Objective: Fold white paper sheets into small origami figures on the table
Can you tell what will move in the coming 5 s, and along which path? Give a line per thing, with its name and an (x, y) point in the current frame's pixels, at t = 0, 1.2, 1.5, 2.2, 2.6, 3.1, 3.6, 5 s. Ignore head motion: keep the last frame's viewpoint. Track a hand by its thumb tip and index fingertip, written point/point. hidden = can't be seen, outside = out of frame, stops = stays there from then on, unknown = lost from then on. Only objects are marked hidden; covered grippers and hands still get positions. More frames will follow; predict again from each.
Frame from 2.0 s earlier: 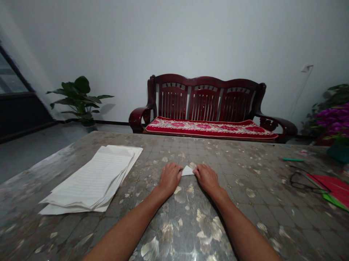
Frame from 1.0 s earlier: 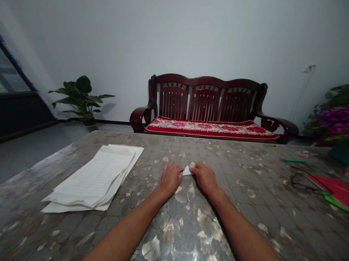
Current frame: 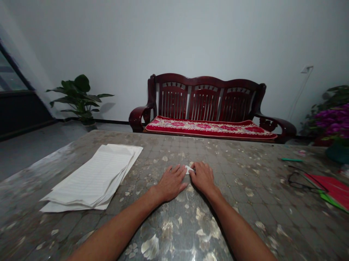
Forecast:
left hand: (187, 184)/(188, 171) (188, 178)/(189, 167) (185, 185)/(187, 170) (177, 171)/(179, 169) (184, 172)/(185, 172) (186, 172)/(186, 174) (187, 173)/(188, 175) (168, 159)/(169, 159)
right hand: (191, 170)/(193, 169) (196, 167)/(197, 169) (197, 167)/(197, 168) (199, 166)/(198, 169) (194, 174)/(194, 173) (192, 173)/(192, 175) (192, 173)/(191, 175) (207, 160)/(206, 161)

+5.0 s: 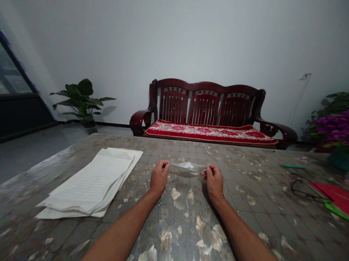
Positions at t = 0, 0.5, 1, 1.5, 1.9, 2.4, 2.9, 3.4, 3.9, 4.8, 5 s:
white folded paper boat: (188, 169) (189, 170) (191, 169) (187, 172) (188, 171) (186, 173) (186, 174) (186, 176) (184, 175) (183, 179) (185, 180)
left hand: (168, 164)/(169, 165) (170, 164)/(171, 167) (179, 171)/(174, 161) (181, 176)/(177, 161) (176, 170)/(174, 170) (176, 173)/(176, 173) (175, 176)/(176, 166) (175, 176)/(176, 169) (171, 170)/(170, 171) (179, 184)/(185, 179) (185, 194)/(187, 180)
right hand: (207, 166)/(206, 167) (207, 166)/(207, 168) (205, 167)/(205, 169) (203, 168)/(202, 170) (205, 167)/(204, 169) (200, 172)/(202, 168) (199, 177)/(199, 166) (197, 177)/(197, 169) (200, 173)/(198, 172) (186, 184)/(183, 184) (190, 184)/(187, 185)

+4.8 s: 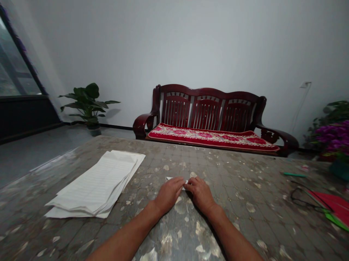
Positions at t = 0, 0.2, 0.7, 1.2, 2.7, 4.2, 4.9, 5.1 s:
left hand: (180, 188)/(186, 184) (185, 199)/(188, 185) (184, 200)/(183, 184) (180, 193)/(181, 178) (173, 186)/(178, 181) (175, 188)/(179, 189) (173, 185)/(177, 185) (171, 183)/(176, 178)
right hand: (187, 189)/(184, 188) (190, 188)/(188, 190) (203, 183)/(196, 181) (180, 192)/(181, 179) (202, 185)/(200, 167) (201, 190)/(192, 181) (202, 187)/(197, 182) (200, 184)/(198, 185)

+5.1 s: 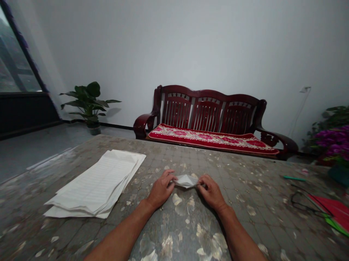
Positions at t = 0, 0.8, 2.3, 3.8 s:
white folded paper boat: (186, 181) (225, 166) (229, 164) (232, 166)
left hand: (171, 184)/(176, 179) (173, 188)/(181, 184) (174, 188)/(180, 189) (174, 188)/(179, 189)
right hand: (200, 185)/(199, 186) (233, 175)/(231, 173) (236, 174)/(233, 168) (237, 173)/(236, 168)

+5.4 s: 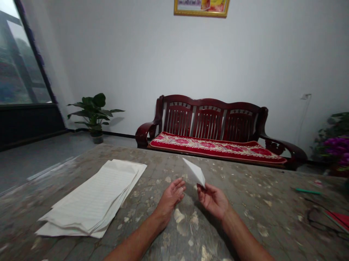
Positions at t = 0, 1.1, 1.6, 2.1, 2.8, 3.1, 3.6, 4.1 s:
white folded paper boat: (195, 173) (187, 196) (188, 194) (187, 193) (186, 191) (185, 192) (184, 192) (184, 188)
left hand: (185, 190)/(183, 180) (187, 195)/(191, 196) (186, 194)/(191, 194) (186, 192)/(190, 195) (188, 197)/(191, 193) (188, 198)/(190, 193) (188, 198)/(188, 193) (183, 194)/(185, 200)
right hand: (203, 185)/(200, 182) (193, 194)/(187, 184) (193, 194)/(188, 183) (189, 197)/(189, 181) (198, 196)/(191, 180) (194, 193)/(189, 189) (193, 192)/(191, 195) (193, 196)/(187, 195)

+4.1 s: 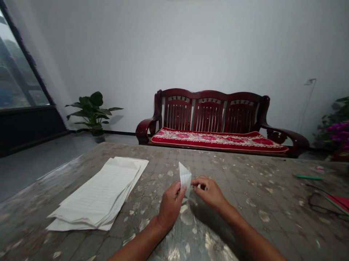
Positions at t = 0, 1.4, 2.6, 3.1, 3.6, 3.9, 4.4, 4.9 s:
white folded paper boat: (185, 180) (186, 184) (189, 195) (193, 193) (192, 196) (190, 194) (185, 193) (184, 194)
left hand: (185, 186)/(187, 191) (188, 190)/(191, 197) (186, 188)/(189, 180) (186, 188)/(187, 178) (186, 190)/(186, 179) (186, 188)/(189, 182) (182, 182)/(185, 186) (184, 186)/(184, 185)
right hand: (194, 188)/(189, 187) (189, 188)/(187, 195) (195, 181)/(193, 188) (192, 182)/(196, 192) (192, 186)/(197, 193) (192, 186)/(194, 190) (192, 186)/(190, 185) (189, 186)/(186, 185)

